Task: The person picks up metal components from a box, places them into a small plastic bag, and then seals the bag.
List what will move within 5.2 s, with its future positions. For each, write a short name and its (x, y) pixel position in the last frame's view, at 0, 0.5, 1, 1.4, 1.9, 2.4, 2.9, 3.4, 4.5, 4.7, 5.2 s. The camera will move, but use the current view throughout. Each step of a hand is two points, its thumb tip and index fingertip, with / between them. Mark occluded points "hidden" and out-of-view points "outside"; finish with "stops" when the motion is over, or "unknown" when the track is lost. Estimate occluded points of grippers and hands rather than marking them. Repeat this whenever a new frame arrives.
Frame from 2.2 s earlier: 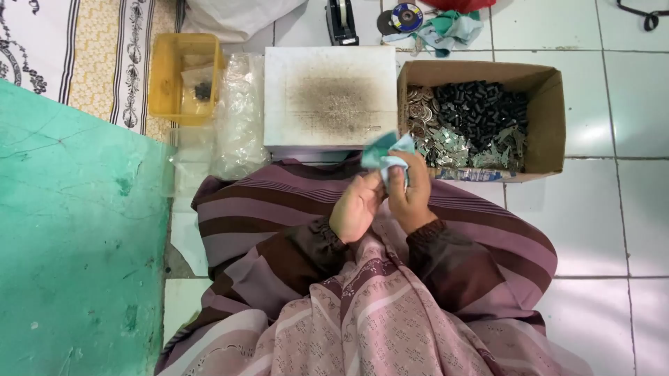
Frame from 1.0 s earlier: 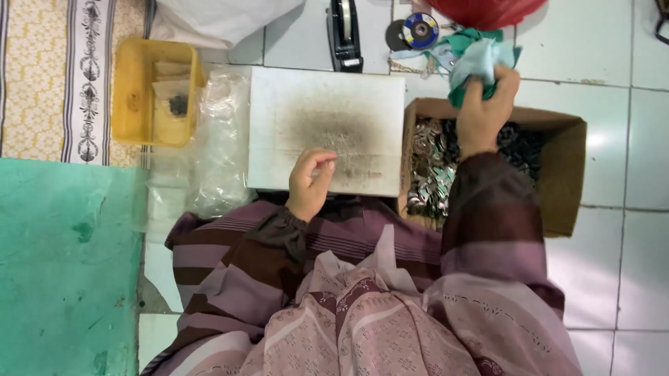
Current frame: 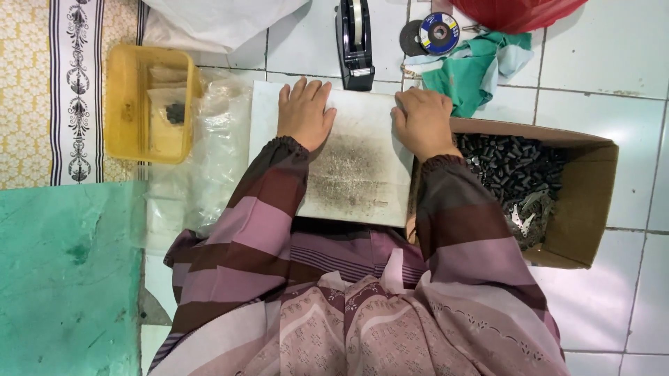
tiny metal sliver: hidden hidden hidden hidden hidden (463, 219) (441, 219) (448, 249) (552, 256) (555, 258) (541, 250)
left hand: (334, 107)/(329, 84) (399, 198)/(401, 181) (428, 254)/(431, 233) (428, 253)/(436, 233) (455, 213)/(465, 202) (472, 225)/(479, 218) (440, 218)/(441, 214) (445, 253)/(446, 248) (400, 245)/(407, 239) stops
right hand: (393, 108)/(396, 94) (401, 200)/(401, 185) (463, 241)/(459, 232) (465, 240)/(461, 237) (487, 243)/(475, 231) (473, 255)/(466, 254) (473, 257)/(470, 250) (451, 254)/(451, 250) (561, 269)/(551, 256) (575, 272)/(567, 258) (550, 260)/(549, 250)

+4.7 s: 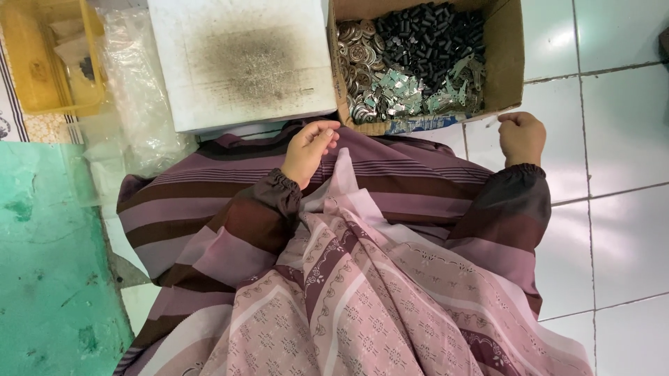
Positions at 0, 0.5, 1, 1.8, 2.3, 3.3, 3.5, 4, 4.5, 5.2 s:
tiny metal sliver: (492, 122) (475, 115) hidden hidden hidden hidden hidden hidden hidden hidden
round silver metal disc: hidden hidden hidden hidden hidden (373, 91) (382, 83) (286, 79) (283, 75) (277, 73)
left hand: (331, 132)/(338, 127) (335, 134)/(342, 125) (358, 144)/(362, 133) (360, 148)/(364, 136) (353, 142)/(358, 131) (344, 118)/(345, 109) (330, 121)/(332, 113) (259, 98)/(256, 85) (264, 85)/(263, 71) (371, 92)/(371, 88)
right hand: (511, 129)/(502, 119) (484, 120)/(482, 113) (457, 127)/(451, 119) (464, 124)/(462, 122) (468, 112)/(470, 106) (378, 95)/(379, 91) (388, 83)/(386, 77) (286, 78)/(280, 67) (276, 71)/(270, 60) (383, 93)/(386, 81)

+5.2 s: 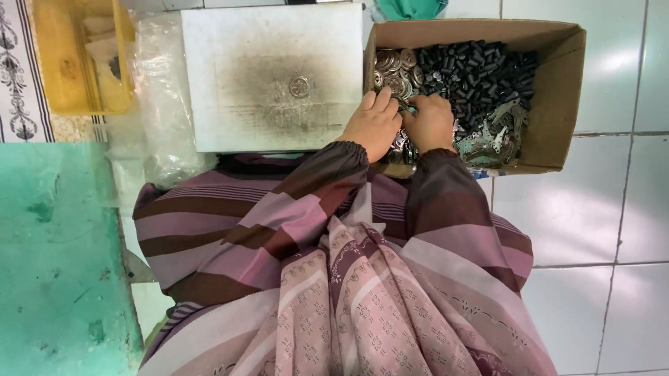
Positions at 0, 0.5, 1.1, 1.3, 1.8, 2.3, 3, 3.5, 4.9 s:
round silver metal disc: hidden (406, 104) (293, 101) (291, 100) (300, 95) stops
left hand: (394, 118)/(394, 114) (382, 121)/(392, 108) (271, 133)/(272, 112) (273, 129)/(276, 109) (296, 131)/(299, 109) (386, 144)/(392, 137) (384, 140)/(381, 148) (384, 141)/(387, 134) (383, 142)/(384, 139)
right hand: (406, 114)/(412, 102) (406, 112)/(410, 107) (296, 105)/(298, 103) (290, 98)/(293, 95) (309, 105)/(313, 98) (416, 130)/(413, 126) (393, 139)/(392, 132) (396, 139)/(401, 137) (399, 127)/(399, 121)

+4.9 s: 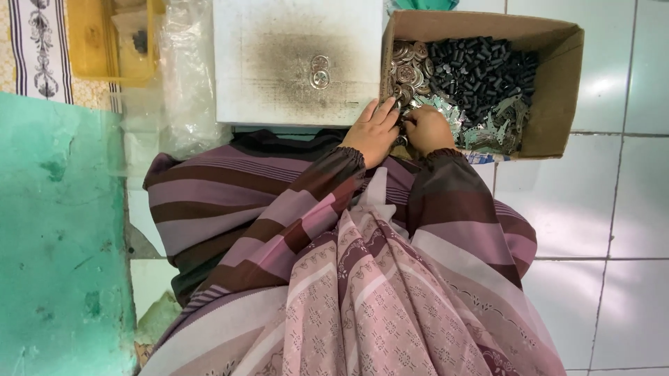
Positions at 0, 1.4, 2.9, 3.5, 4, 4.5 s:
round silver metal disc: (405, 118) (319, 92) (325, 93) stops
round silver metal disc: hidden hidden (406, 117) (322, 102) stops
left hand: (398, 130)/(399, 128) (301, 113)/(301, 92) (395, 135)/(407, 119) (305, 133)/(305, 107) (310, 130)/(311, 110) (353, 141)/(358, 118)
right hand: (409, 121)/(409, 116) (312, 92)/(317, 85) (413, 121)/(410, 114) (323, 107)/(323, 102) (319, 107)/(324, 98) (372, 119)/(372, 110)

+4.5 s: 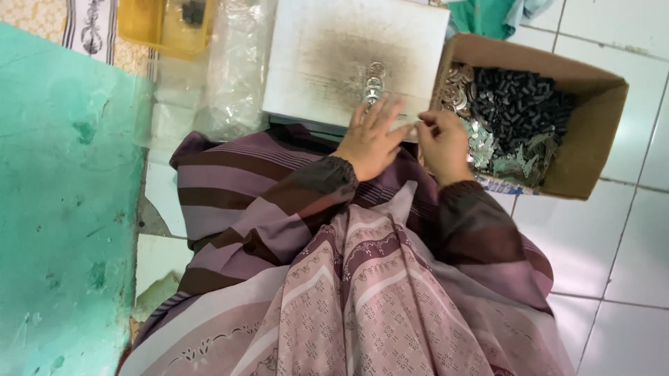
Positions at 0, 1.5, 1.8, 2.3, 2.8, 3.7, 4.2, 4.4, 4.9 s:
round silver metal disc: hidden hidden hidden hidden hidden (459, 130) (384, 114) (370, 106) (378, 103)
left hand: (399, 145)/(410, 123) (445, 126)/(456, 112) (441, 139)/(452, 125) (443, 124)/(455, 110) (437, 149)/(442, 131) (458, 121)/(475, 103) (361, 134)/(374, 106) (345, 120)/(357, 98) (349, 124)/(361, 104)
right hand: (419, 126)/(421, 117) (450, 139)/(448, 135) (450, 138)/(448, 134) (451, 137)/(449, 134) (450, 138)/(448, 135) (461, 136)/(462, 130) (390, 119)/(394, 111) (376, 109)/(378, 101) (372, 108)/(380, 94)

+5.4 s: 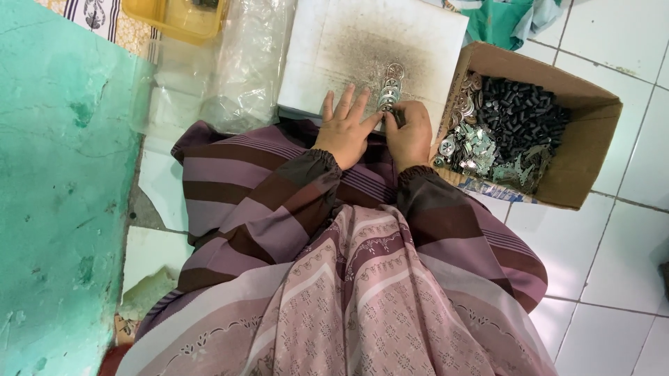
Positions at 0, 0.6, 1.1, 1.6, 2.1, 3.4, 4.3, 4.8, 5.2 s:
left hand: (362, 133)/(378, 113) (373, 143)/(391, 123) (462, 147)/(473, 133) (443, 141)/(456, 133) (443, 155)/(456, 145) (447, 140)/(447, 124) (438, 140)/(448, 128) (445, 137)/(441, 124) (443, 138)/(439, 125)
right hand: (386, 116)/(395, 108) (402, 122)/(406, 118) (467, 151)/(469, 143) (448, 149)/(453, 140) (465, 149)/(466, 145) (458, 129)/(463, 127) (465, 131)/(468, 127) (456, 133)/(459, 134) (454, 133)/(457, 125)

